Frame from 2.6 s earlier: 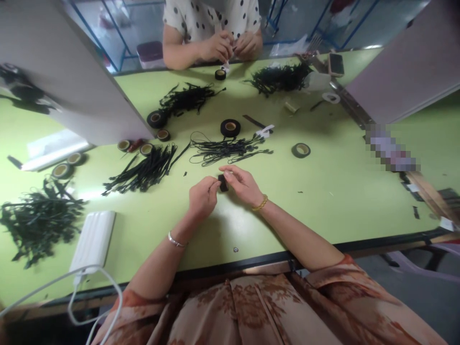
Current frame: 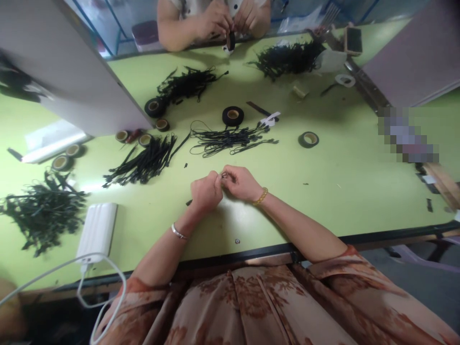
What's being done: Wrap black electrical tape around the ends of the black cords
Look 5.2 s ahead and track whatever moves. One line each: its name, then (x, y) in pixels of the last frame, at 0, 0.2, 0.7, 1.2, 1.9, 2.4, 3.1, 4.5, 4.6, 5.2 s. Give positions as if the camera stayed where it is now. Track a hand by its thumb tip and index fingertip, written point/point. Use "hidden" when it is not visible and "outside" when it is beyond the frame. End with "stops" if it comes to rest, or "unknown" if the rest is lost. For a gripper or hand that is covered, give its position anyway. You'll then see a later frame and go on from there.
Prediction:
short black cord: (218, 179) (219, 178) (223, 171) (213, 170) (219, 171) (211, 191) (221, 168) (168, 154) stops
left hand: (218, 177)/(215, 183) (218, 176)/(215, 182) (221, 168)/(216, 182) (212, 165)/(210, 178) (221, 170)/(216, 182) (223, 173)/(222, 186) (215, 168)/(216, 180) (193, 164)/(193, 158) (197, 165)/(197, 161) (215, 172)/(218, 168)
right hand: (222, 181)/(226, 183) (224, 179)/(225, 182) (223, 178)/(224, 179) (223, 170)/(220, 166) (230, 160)/(224, 169) (224, 165)/(231, 173) (231, 158)/(235, 169) (251, 150)/(249, 153) (251, 149)/(249, 152) (243, 144)/(245, 144)

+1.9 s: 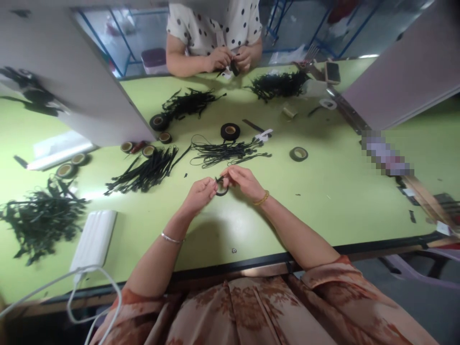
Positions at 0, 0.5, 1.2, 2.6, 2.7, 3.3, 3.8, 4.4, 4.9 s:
black electrical tape roll: (221, 187) (222, 188) (220, 187) (220, 187) (220, 187) (220, 187) (220, 187) (219, 183) (214, 181)
short black cord: (218, 180) (210, 198) (219, 177) (172, 164) stops
short black cord: hidden hidden hidden (239, 161) (239, 159) (237, 164) (229, 176) (201, 171) (208, 178)
left hand: (219, 179)/(214, 191) (221, 182)/(220, 195) (214, 177)/(214, 189) (194, 173)/(193, 168) (197, 175)/(198, 171) (214, 181)/(217, 178) (221, 190)/(220, 189) (202, 177)/(198, 176) (209, 177)/(207, 178)
right hand: (228, 170)/(223, 178) (222, 175)/(229, 183) (229, 168)/(233, 179) (247, 162)/(245, 165) (247, 161)/(246, 163) (240, 157)/(242, 156) (232, 162)/(231, 164) (217, 192)/(217, 192) (214, 185)/(222, 188)

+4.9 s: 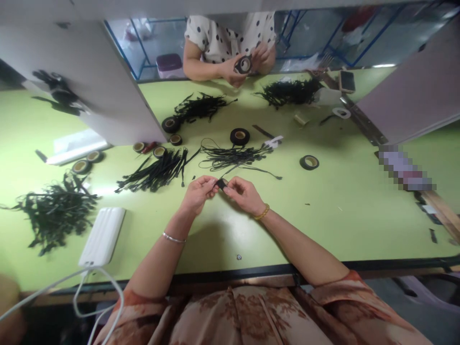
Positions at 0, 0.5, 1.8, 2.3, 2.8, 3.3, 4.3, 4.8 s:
black electrical tape roll: (223, 185) (226, 186) (227, 181) (227, 180) (231, 183) (225, 192) (230, 202) (236, 186)
short black cord: (216, 181) (225, 181) (223, 185) (230, 189) (224, 192) (226, 192) (229, 192) (233, 190)
left hand: (217, 181)/(215, 182) (223, 186)/(218, 184) (222, 188)/(221, 188) (221, 188)/(224, 190) (228, 195)/(223, 188) unknown
right hand: (223, 189)/(230, 193) (224, 188)/(234, 194) (243, 172)/(235, 174) (242, 174)/(242, 177) (229, 181)/(237, 173) (228, 199)/(232, 195) (231, 181)/(232, 185) (232, 184)/(238, 178)

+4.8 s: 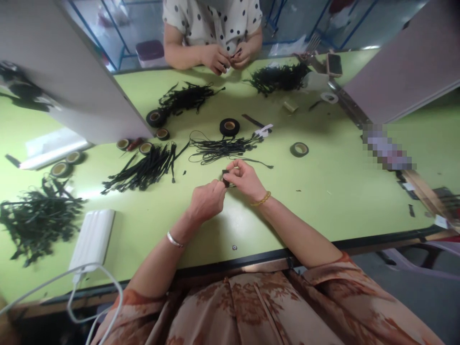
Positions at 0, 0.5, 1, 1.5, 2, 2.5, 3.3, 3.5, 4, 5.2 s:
black electrical tape roll: (227, 178) (229, 175) (218, 183) (224, 179) (225, 182) (228, 183) (229, 174) (226, 179) (226, 183) (229, 179)
short black cord: (225, 183) (222, 184) (213, 179) (227, 171) (227, 173) (224, 182) (224, 183) (219, 177) (222, 183) (219, 180)
left hand: (224, 190)/(221, 191) (221, 186)/(221, 192) (212, 176)/(207, 184) (215, 180)/(215, 184) (216, 182)/(216, 186) (219, 191)/(222, 196) (221, 186)/(222, 189) (217, 178)/(215, 186) (221, 185)/(219, 192) (218, 182)/(218, 187)
right hand: (223, 176)/(229, 171) (230, 175)/(245, 171) (220, 183)/(226, 185) (223, 172)/(227, 174) (221, 174)/(229, 180) (222, 181)/(226, 181) (229, 177)/(244, 172) (227, 186)/(235, 180) (228, 170)/(233, 171) (228, 181)/(239, 175)

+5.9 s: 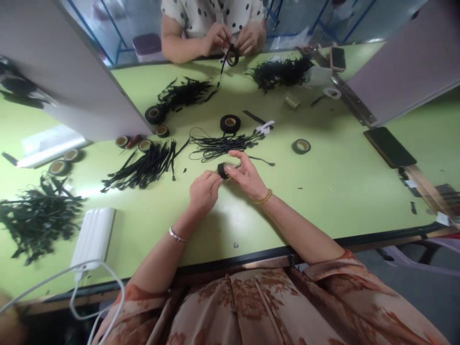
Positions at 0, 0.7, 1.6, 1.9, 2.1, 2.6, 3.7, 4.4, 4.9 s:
black electrical tape roll: (224, 171) (225, 172) (231, 175) (229, 173) (225, 176) (223, 178) (231, 173) (225, 178) (224, 181)
short black cord: (222, 175) (223, 177) (228, 189) (220, 179) (218, 175) (216, 173) (226, 185) (218, 171) (217, 174)
left hand: (220, 179)/(221, 183) (220, 182)/(220, 184) (229, 192)/(224, 197) (221, 182)/(220, 186) (218, 179)/(220, 183) (215, 174)/(212, 182) (224, 187)/(222, 189) (220, 175)/(216, 176) (213, 175)/(213, 182)
right hand: (225, 167)/(230, 157) (247, 152)/(235, 147) (231, 173)/(241, 164) (232, 177)/(241, 172) (233, 185)/(234, 173) (227, 186)/(234, 179) (231, 172)/(239, 162) (224, 188)/(224, 181) (222, 191)/(222, 169)

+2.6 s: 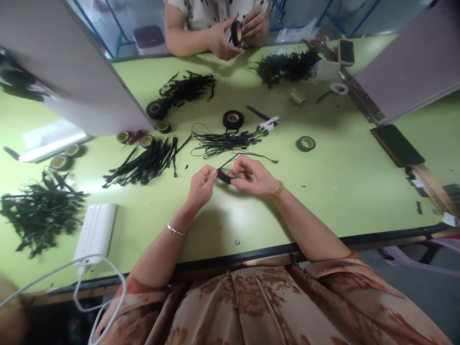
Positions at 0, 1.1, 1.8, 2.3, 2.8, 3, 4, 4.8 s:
black electrical tape roll: (226, 175) (234, 170) (227, 175) (226, 177) (228, 177) (232, 180) (226, 175) (231, 186)
short black cord: (218, 170) (228, 182) (220, 168) (219, 171) (226, 173) (229, 182) (218, 169) (226, 180)
left hand: (217, 171)/(213, 179) (226, 184)/(224, 186) (222, 172)/(218, 173) (215, 172)/(215, 179) (222, 180)/(221, 185) (228, 189)/(227, 193) (217, 168)/(211, 178) (227, 186)/(225, 190)
right hand: (229, 183)/(237, 176) (234, 169)/(242, 159) (226, 185)/(227, 178) (224, 188)/(224, 166) (241, 150)/(228, 151) (229, 169)/(227, 157) (230, 186)/(233, 170) (224, 177)/(226, 173)

